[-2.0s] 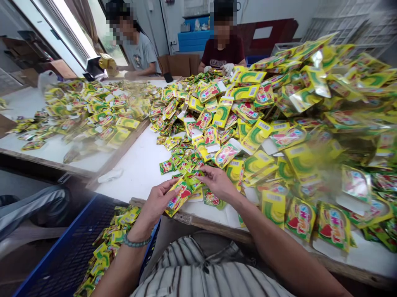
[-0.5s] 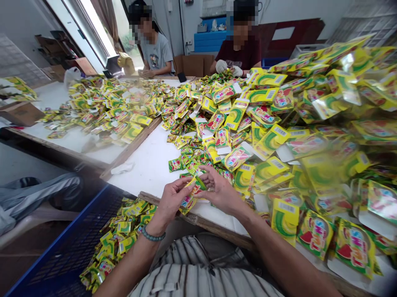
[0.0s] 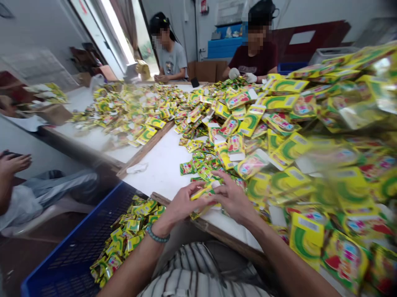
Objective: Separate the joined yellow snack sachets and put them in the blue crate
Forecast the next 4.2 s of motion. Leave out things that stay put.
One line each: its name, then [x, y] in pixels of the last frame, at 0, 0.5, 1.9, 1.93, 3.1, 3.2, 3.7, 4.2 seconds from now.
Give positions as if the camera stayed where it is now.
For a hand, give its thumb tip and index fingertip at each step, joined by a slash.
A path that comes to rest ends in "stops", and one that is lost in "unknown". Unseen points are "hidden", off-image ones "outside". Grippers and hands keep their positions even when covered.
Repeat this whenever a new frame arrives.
yellow watermelon snack box: hidden [211, 191] [202, 195] [202, 196] [173, 193] [170, 191] [167, 192] [179, 202]
small green watermelon sachet: hidden hidden [217, 177] [216, 178] [181, 175] [177, 172] [174, 173] [186, 186]
small yellow sachet: hidden hidden hidden hidden hidden hidden [194, 146] [194, 176]
right hand: [210, 196]/[209, 174] [234, 173]/[233, 168] [227, 172]/[230, 174] [226, 173]/[229, 175] [189, 152]/[196, 157] [190, 142]/[195, 144] [192, 152]/[197, 155] [192, 177]/[200, 181]

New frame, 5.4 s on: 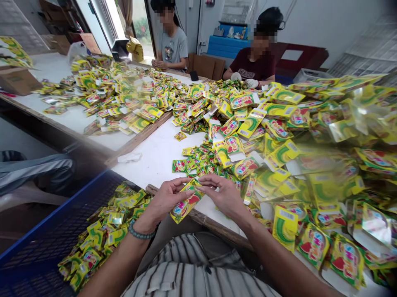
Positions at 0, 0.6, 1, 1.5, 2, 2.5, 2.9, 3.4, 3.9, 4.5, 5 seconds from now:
yellow watermelon snack box: [185, 204] [184, 196] hidden hidden hidden hidden hidden hidden hidden hidden hidden
yellow watermelon snack box: [285, 227] [285, 227] [285, 227] [285, 227] [285, 227] [285, 227] [285, 227] [239, 195] [208, 194] [200, 193] [200, 188]
bunch of small yellow-green sachets: hidden hidden hidden [193, 159] [204, 185] [238, 206] [276, 233] [244, 214] [240, 199] [236, 185] [234, 181]
right hand: [198, 188]/[197, 183] [193, 185]/[191, 171] [191, 150]/[190, 142] [200, 142]/[196, 142] [206, 182]/[207, 180] [244, 206]/[246, 205] [292, 235]/[292, 235] [261, 225]/[248, 225] [228, 206]/[219, 209] [240, 181]/[240, 176] [239, 180]/[239, 176]

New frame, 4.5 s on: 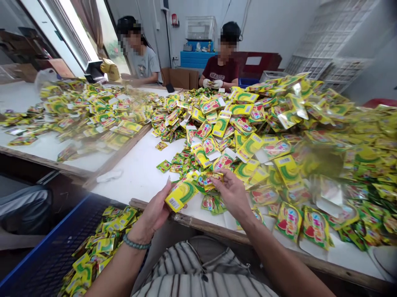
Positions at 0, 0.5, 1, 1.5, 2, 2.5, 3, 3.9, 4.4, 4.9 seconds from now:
yellow watermelon snack box: [181, 196] [181, 191] [183, 198] [184, 201] [183, 199] [183, 200] [181, 203] [176, 203] hidden hidden
bunch of small yellow-green sachets: [210, 181] [209, 178] [199, 177] [200, 179] [201, 175] [196, 181] [195, 186] hidden hidden hidden
left hand: [176, 182]/[184, 184] [190, 194]/[187, 184] [187, 192]/[188, 186] [187, 194]/[188, 187] [186, 192]/[186, 182] [186, 194]/[186, 180] [185, 196]/[186, 183] [183, 193]/[184, 188] [143, 143]/[136, 140] [174, 170]/[169, 170]
right hand: [211, 176]/[213, 172] [212, 176]/[213, 172] [200, 176]/[202, 172] [200, 178]/[204, 172] [202, 173]/[206, 172] [199, 178]/[203, 178] [199, 183]/[202, 186] [181, 182]/[181, 174] [178, 169]/[174, 167] [189, 161]/[185, 163]

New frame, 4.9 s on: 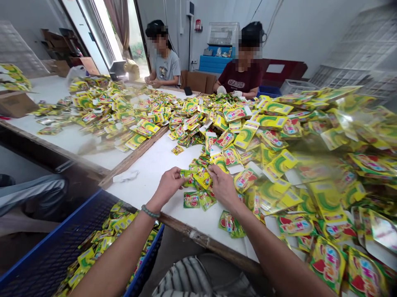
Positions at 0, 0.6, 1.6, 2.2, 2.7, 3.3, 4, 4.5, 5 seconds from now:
yellow watermelon snack box: hidden hidden [223, 186] [215, 212] [219, 221] [212, 219] hidden hidden hidden
yellow watermelon snack box: hidden hidden hidden hidden [271, 201] [271, 201] [271, 201] [260, 202] [232, 203]
bunch of small yellow-green sachets: [200, 177] [210, 202] [262, 208] [247, 202] [237, 202] hidden hidden hidden hidden
left hand: [193, 182]/[187, 180] [217, 205]/[209, 200] [233, 194]/[210, 166] [222, 214]/[221, 204] [226, 217]/[223, 209] [220, 212]/[216, 204] unknown
right hand: [210, 173]/[205, 175] [218, 194]/[213, 187] [267, 205]/[261, 198] [246, 200]/[243, 191] [234, 203]/[233, 199] [226, 208]/[224, 199] [242, 213]/[240, 202] [272, 219]/[260, 203] [254, 220]/[247, 209]

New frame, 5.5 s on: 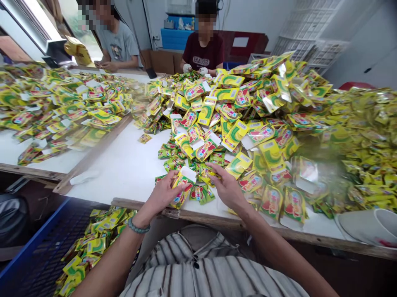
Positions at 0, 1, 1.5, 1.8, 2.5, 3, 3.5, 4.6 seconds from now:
yellow watermelon snack box: [182, 186] [169, 204] [171, 209] [172, 205] [174, 210] [174, 204] [170, 203] hidden
small yellow-green sachets: [205, 174] [183, 183] [180, 192] hidden hidden hidden hidden hidden
small green watermelon sachet: hidden [196, 194] [188, 183] [188, 181] [188, 188] [183, 184] hidden hidden
left hand: [189, 185]/[184, 174] [178, 189]/[178, 181] [181, 193]/[179, 183] [181, 193]/[178, 182] [183, 195]/[183, 185] [182, 190]/[181, 182] [178, 185]/[179, 181] [161, 147]/[153, 136]
right hand: [211, 175]/[205, 167] [197, 196]/[202, 190] [188, 180]/[191, 185] [191, 177]/[196, 183] [188, 190]/[201, 194] [187, 183]/[188, 186] [176, 192]/[176, 180] [181, 170]/[178, 167]

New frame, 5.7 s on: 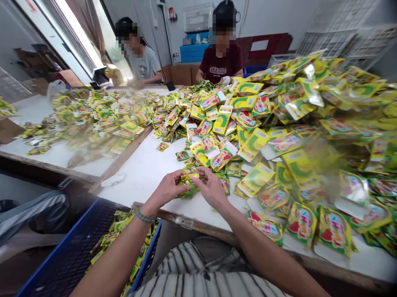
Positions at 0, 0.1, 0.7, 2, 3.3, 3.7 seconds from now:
yellow watermelon snack box: [200, 154] [200, 154] [200, 154] hidden [190, 194] [193, 200]
bunch of small yellow-green sachets: [190, 179] [193, 187] [197, 186] [208, 178] stops
right hand: [194, 178]/[194, 173] [197, 177]/[197, 177] [198, 184]/[201, 174] [207, 175]/[207, 174] [207, 175]/[206, 174] [203, 178]/[203, 173]

